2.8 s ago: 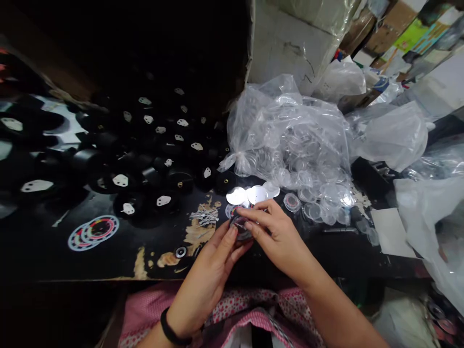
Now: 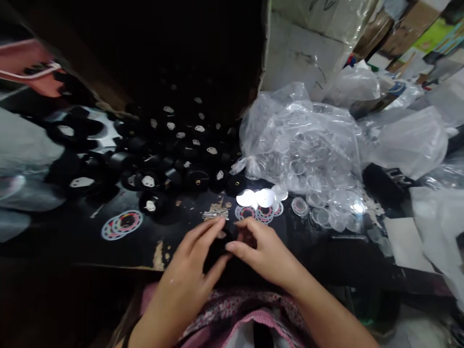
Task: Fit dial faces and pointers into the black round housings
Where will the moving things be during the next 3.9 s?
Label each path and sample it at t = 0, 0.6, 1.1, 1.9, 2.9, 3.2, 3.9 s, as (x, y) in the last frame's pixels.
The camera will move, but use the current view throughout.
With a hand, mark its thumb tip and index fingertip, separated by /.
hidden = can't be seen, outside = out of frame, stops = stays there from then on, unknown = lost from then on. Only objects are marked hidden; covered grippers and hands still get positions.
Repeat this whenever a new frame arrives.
black round housing: (221, 244) (221, 235) (219, 231) (237, 235) (187, 246) (209, 230) (231, 227)
printed round dial face: hidden (266, 202) (242, 228) (240, 238) (182, 248) (205, 232) (229, 229)
left hand: (223, 244)/(218, 215) (214, 228)/(223, 222) (207, 227)/(218, 215) (232, 242)/(236, 224) (189, 247)/(190, 237) (207, 233)/(212, 228) (230, 229)/(228, 215)
right hand: (229, 244)/(231, 230) (267, 204)/(267, 195) (249, 225)/(245, 213) (241, 233)/(248, 229) (211, 233)/(214, 233) (232, 233)/(233, 235) (238, 233)/(240, 240)

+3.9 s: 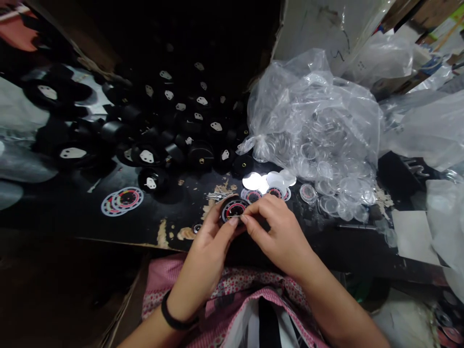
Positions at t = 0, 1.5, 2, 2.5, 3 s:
black round housing: (233, 210) (244, 223) (268, 227) (266, 226) (260, 220)
printed round dial face: (233, 212) (243, 225) (268, 227) (266, 226) (260, 218)
small white pointer: (239, 217) (244, 226) (267, 226) (266, 225) hidden
thin metal rod tool: (357, 227) (357, 227) (282, 226) (284, 230) hidden
left hand: (235, 212)/(232, 198) (250, 222)/(247, 215) (261, 222)/(269, 223) (262, 223)/(267, 223) (267, 228)/(268, 221)
right hand: (244, 216)/(245, 224) (380, 220)/(367, 215) (301, 226)/(294, 239) (273, 237)/(274, 253) (281, 238)/(269, 256)

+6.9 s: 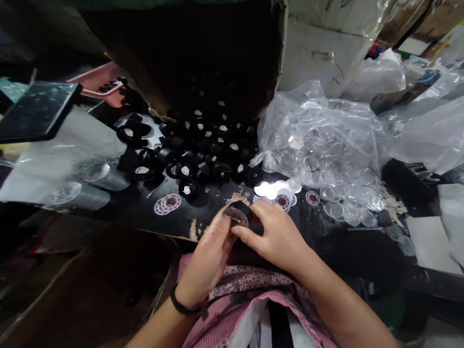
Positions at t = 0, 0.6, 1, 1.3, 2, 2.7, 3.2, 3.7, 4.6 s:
black round housing: (239, 215) (217, 243) hidden hidden hidden hidden hidden hidden hidden
black round housing: (188, 189) (188, 189) (188, 189) (230, 221) (230, 218) (229, 218) (232, 222) (250, 221) (218, 226)
printed round dial face: hidden hidden hidden hidden hidden (282, 199) (255, 209) (252, 222) (216, 226)
left hand: (225, 210)/(235, 201) (200, 220)/(212, 237) (182, 197)/(173, 184) (224, 221)/(216, 195) (223, 213)/(230, 207) (217, 209)/(231, 203) (216, 211)/(231, 204) (244, 222)/(248, 208) (219, 226)/(220, 218)
right hand: (231, 231)/(244, 221) (217, 256)/(230, 247) (219, 249)/(223, 252) (235, 227)/(238, 223) (263, 191)/(264, 187) (281, 183)/(276, 182) (257, 208)/(258, 203) (251, 214)/(256, 213) (240, 214)/(238, 215)

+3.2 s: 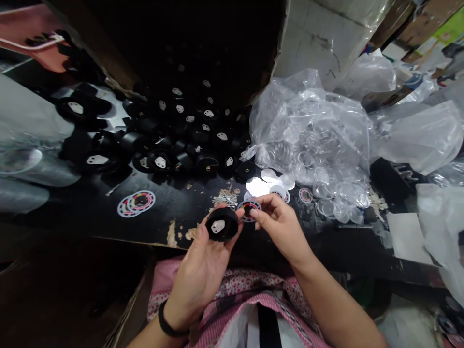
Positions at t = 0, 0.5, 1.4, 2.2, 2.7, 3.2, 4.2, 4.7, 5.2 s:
black round housing: (222, 224) (242, 223) (205, 229) (206, 219) (230, 216) (230, 224) (259, 230) (256, 233) (256, 229)
printed round dial face: (249, 211) (247, 226) (203, 230) (203, 220) (230, 219) (233, 228) (259, 229) stops
small white pointer: hidden hidden hidden (229, 213) (234, 222) (243, 224) (258, 229) stops
thin metal rod tool: hidden hidden (348, 227) (348, 227) (348, 227) (348, 227) (265, 224) (312, 225) (342, 225)
left hand: (203, 215)/(222, 206) (237, 226)/(241, 209) (207, 232)/(207, 221) (201, 218)/(205, 210) (232, 221)/(231, 206) (234, 230)/(230, 218) (257, 225)/(263, 223) (260, 228)/(261, 226) (253, 221)/(261, 221)
right hand: (253, 210)/(253, 204) (246, 217)/(252, 216) (231, 216)/(229, 216) (227, 219)/(233, 220) (237, 220)/(239, 227) (237, 227)/(244, 238) (273, 226)/(267, 240) (266, 225)/(265, 241) (362, 220)/(352, 220)

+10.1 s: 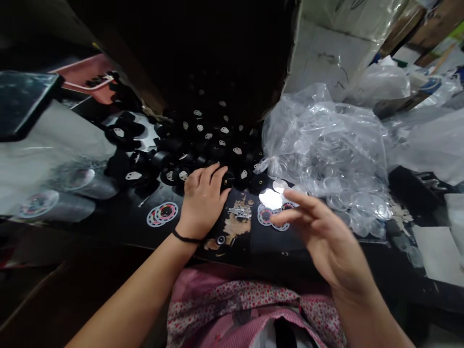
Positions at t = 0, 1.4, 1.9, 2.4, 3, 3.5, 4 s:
black round housing: (225, 180) (232, 235) (231, 232) (243, 227) (252, 238) (221, 237) (220, 233)
printed round dial face: hidden (268, 216) (265, 213) (263, 227) (254, 241) (220, 238) (219, 233)
left hand: (226, 187)/(225, 169) (223, 230)/(232, 220) (219, 225)/(234, 221) (234, 223)/(243, 216) (255, 242)/(256, 227) (223, 238)/(224, 229) (216, 230)/(221, 222)
right hand: (314, 219)/(281, 211) (265, 231)/(259, 219) (261, 221)/(268, 205) (266, 224)/(253, 215) (257, 235)/(260, 229) (245, 218)/(246, 217) (244, 227)/(247, 234)

